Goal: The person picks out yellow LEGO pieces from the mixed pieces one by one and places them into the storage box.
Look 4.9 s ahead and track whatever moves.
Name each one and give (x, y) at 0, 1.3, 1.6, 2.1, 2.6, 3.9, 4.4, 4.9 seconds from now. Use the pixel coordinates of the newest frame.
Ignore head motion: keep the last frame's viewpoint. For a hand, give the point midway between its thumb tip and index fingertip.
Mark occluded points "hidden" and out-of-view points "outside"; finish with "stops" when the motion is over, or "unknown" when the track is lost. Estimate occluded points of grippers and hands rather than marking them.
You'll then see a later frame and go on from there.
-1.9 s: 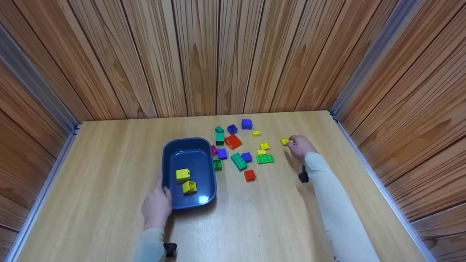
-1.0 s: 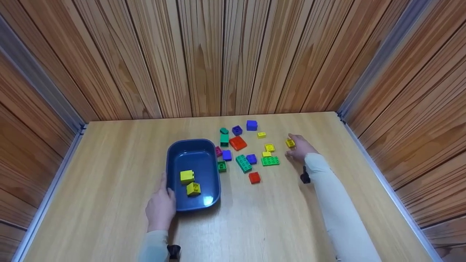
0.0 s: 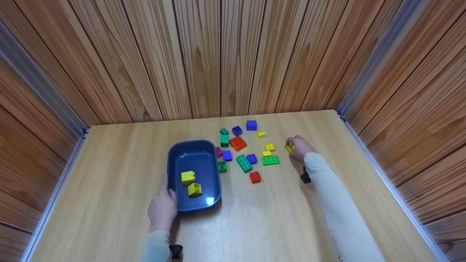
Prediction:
yellow square LEGO brick: (290, 148) (292, 149) (291, 148) (285, 148) (274, 148) (238, 146) (212, 151) (183, 172)
right hand: (292, 151) (291, 152) (291, 151) (285, 151) (273, 151) (237, 150) (210, 156) (183, 178)

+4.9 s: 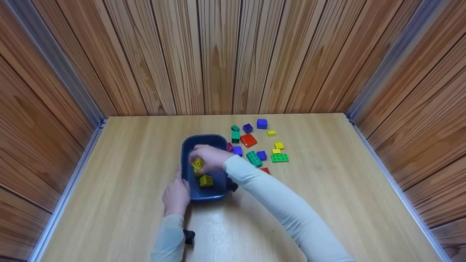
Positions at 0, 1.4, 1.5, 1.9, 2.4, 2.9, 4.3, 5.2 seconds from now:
yellow square LEGO brick: (197, 163) (194, 182) (194, 182) (194, 184) stops
right hand: (197, 169) (194, 186) (194, 186) (195, 187) (196, 188) (199, 180) (254, 142) (279, 143)

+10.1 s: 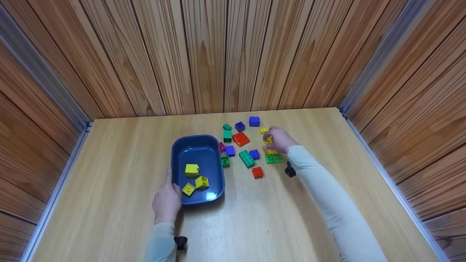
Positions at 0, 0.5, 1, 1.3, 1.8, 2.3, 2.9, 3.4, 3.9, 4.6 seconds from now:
yellow square LEGO brick: (269, 140) (261, 140) (246, 140) (238, 141) (221, 142) (197, 160) (185, 173) (184, 176) stops
right hand: (268, 144) (260, 144) (245, 144) (236, 146) (219, 148) (196, 166) (183, 179) stops

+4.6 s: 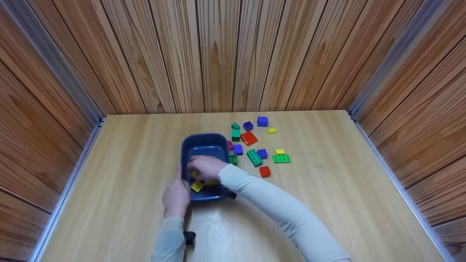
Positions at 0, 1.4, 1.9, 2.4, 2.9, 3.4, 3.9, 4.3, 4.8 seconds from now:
right hand: (194, 176) (231, 150) (244, 148) (260, 148) (276, 147) (283, 149) (282, 150) (279, 151) (277, 152)

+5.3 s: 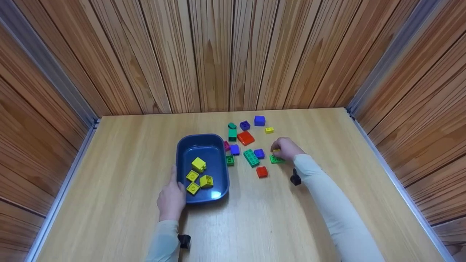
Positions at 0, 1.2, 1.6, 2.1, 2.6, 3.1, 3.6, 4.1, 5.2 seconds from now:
small yellow LEGO brick: (276, 151) (277, 152) (276, 149) (273, 144) (264, 143) (254, 142) (239, 145) (226, 150) (210, 168)
right hand: (275, 153) (275, 153) (274, 151) (269, 146) (261, 146) (250, 146) (236, 150) (224, 154) (206, 174)

